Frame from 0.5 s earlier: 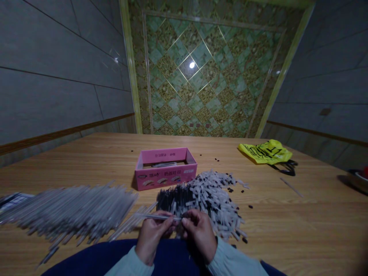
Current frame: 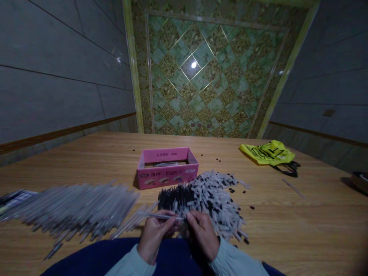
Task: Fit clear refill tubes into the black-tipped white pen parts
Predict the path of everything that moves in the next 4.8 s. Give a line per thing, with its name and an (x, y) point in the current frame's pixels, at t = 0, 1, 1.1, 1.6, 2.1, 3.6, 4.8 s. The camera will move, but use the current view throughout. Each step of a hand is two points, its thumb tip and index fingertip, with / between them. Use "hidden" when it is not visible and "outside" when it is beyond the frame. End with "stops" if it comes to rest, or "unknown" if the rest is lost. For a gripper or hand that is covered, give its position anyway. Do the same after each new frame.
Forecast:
translucent pen barrel: (164, 216) (164, 216) (164, 216) (165, 216) (175, 204) (172, 214) (171, 163)
left hand: (177, 217)/(174, 215) (176, 216)/(175, 215) (176, 216)/(174, 215) (177, 216)/(174, 215) (162, 205)/(163, 204) (157, 207)/(156, 204) (140, 214)/(145, 209)
right hand: (186, 213)/(187, 228) (185, 216)/(188, 228) (183, 218)/(187, 226) (186, 216)/(188, 229) (193, 212)/(191, 207) (189, 216)/(193, 229) (183, 164)/(183, 163)

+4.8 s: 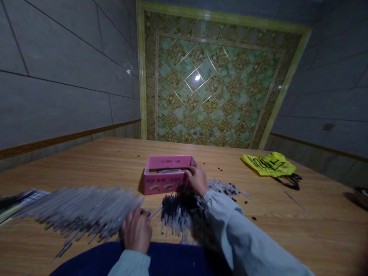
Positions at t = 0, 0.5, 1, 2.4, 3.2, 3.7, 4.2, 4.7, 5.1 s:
translucent pen barrel: hidden (164, 208) (172, 214) (153, 210) (155, 209) (166, 213) (163, 210) (164, 211) (172, 228)
left hand: (145, 218)/(150, 214) (168, 211)/(166, 209) (176, 213)/(172, 212) (153, 213)/(153, 207) (157, 210)/(156, 208) (169, 215)/(167, 212) (162, 214)/(163, 210) (164, 214)/(164, 211) (176, 220)/(180, 226)
right hand: (187, 171)/(187, 171) (208, 215)/(205, 214) (212, 223)/(209, 225) (197, 224)/(199, 231) (200, 224)/(202, 230) (192, 227)/(190, 224) (189, 234)/(185, 237) (194, 235)/(189, 233) (202, 210)/(199, 210)

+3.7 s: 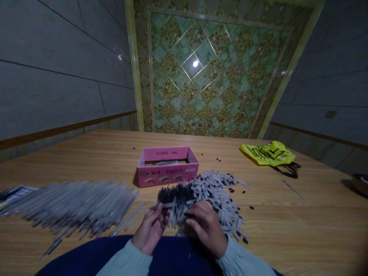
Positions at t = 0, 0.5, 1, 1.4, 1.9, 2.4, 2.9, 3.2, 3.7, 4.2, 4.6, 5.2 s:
translucent pen barrel: (161, 206) (157, 204) (159, 204) (166, 222) (172, 229) (172, 233) (173, 222) (162, 205) (161, 206) (162, 207) (161, 206) (165, 209)
left hand: (164, 208)/(162, 206) (156, 207)/(157, 203) (159, 207)/(158, 205) (170, 214)/(174, 220) (174, 223)/(177, 235) (176, 226)/(179, 236) (173, 218)/(176, 222) (165, 209)/(166, 205) (163, 209)/(166, 203) (163, 209)/(166, 203) (168, 212)/(169, 206) (173, 211)/(171, 207)
right hand: (188, 220)/(185, 217) (185, 226)/(181, 229) (190, 227)/(185, 225) (198, 202)/(195, 203) (198, 204)/(193, 206) (193, 210)/(190, 215) (197, 201)/(193, 200) (210, 209)/(208, 208) (208, 214)/(204, 213) (204, 215)/(201, 215) (196, 209)/(195, 207) (188, 216)/(187, 216)

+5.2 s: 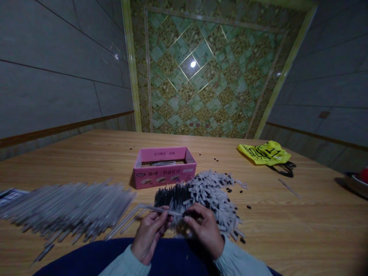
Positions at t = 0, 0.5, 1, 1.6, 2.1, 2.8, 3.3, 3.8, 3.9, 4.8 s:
translucent pen barrel: (162, 211) (163, 213) (162, 212) (163, 212) (170, 205) (170, 209) (171, 210) (172, 209) (172, 209) (174, 212)
left hand: (170, 213)/(168, 208) (173, 215)/(172, 211) (172, 214)/(171, 211) (172, 215)/(172, 211) (157, 204)/(157, 197) (156, 205)/(154, 201) (157, 205)/(156, 206) (157, 205)/(155, 206) (156, 206)/(155, 206) (160, 209)/(158, 211)
right hand: (185, 217)/(184, 217) (187, 213)/(190, 228) (183, 218)/(187, 225) (185, 214)/(188, 228) (190, 212)/(190, 216) (190, 213)/(191, 219) (191, 212)/(189, 209) (191, 212)/(189, 211) (191, 212)/(188, 211) (192, 214)/(189, 215)

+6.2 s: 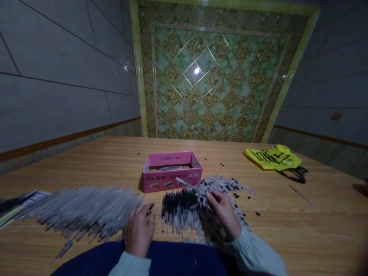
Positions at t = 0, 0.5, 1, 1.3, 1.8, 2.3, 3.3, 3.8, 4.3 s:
translucent pen barrel: (191, 186) (170, 167) hidden hidden hidden hidden hidden hidden hidden
translucent pen barrel: hidden hidden hidden (165, 206) (176, 218) (168, 212) (161, 207) (164, 208) (170, 213)
left hand: (154, 210)/(155, 204) (148, 218)/(149, 209) (147, 212)/(151, 209) (168, 208)/(166, 203) (177, 215)/(177, 209) (165, 213)/(166, 208) (159, 210)/(163, 204) (162, 211)/(164, 207) (175, 214)/(171, 211)
right hand: (205, 190)/(203, 196) (184, 163)/(182, 162) (202, 187)/(198, 185) (210, 204)/(206, 201) (208, 214)/(202, 211) (217, 214)/(215, 211) (211, 229)/(207, 230) (216, 232)/(214, 233) (196, 225)/(198, 226)

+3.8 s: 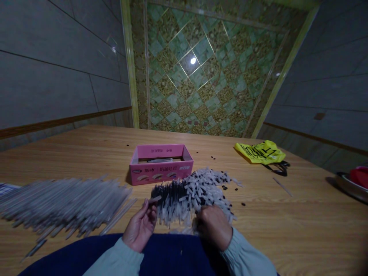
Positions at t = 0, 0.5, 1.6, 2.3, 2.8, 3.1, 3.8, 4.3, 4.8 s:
translucent pen barrel: (152, 201) (158, 206) (161, 207) (165, 210) (166, 210) (166, 210) (162, 212) (161, 212) (162, 216)
left hand: (150, 204)/(152, 200) (163, 207)/(160, 205) (164, 207)/(160, 204) (169, 210)/(163, 208) (167, 209)/(162, 206) (166, 209)/(161, 206) (162, 205)/(163, 202) (166, 210)/(169, 203) (168, 213)/(169, 203)
right hand: (204, 223)/(202, 224) (184, 218)/(186, 218) (186, 216)/(185, 214) (186, 214)/(187, 211) (186, 210)/(186, 218) (185, 212)/(186, 220) (195, 202)/(195, 213) (191, 215)/(177, 199) (194, 201)/(190, 192)

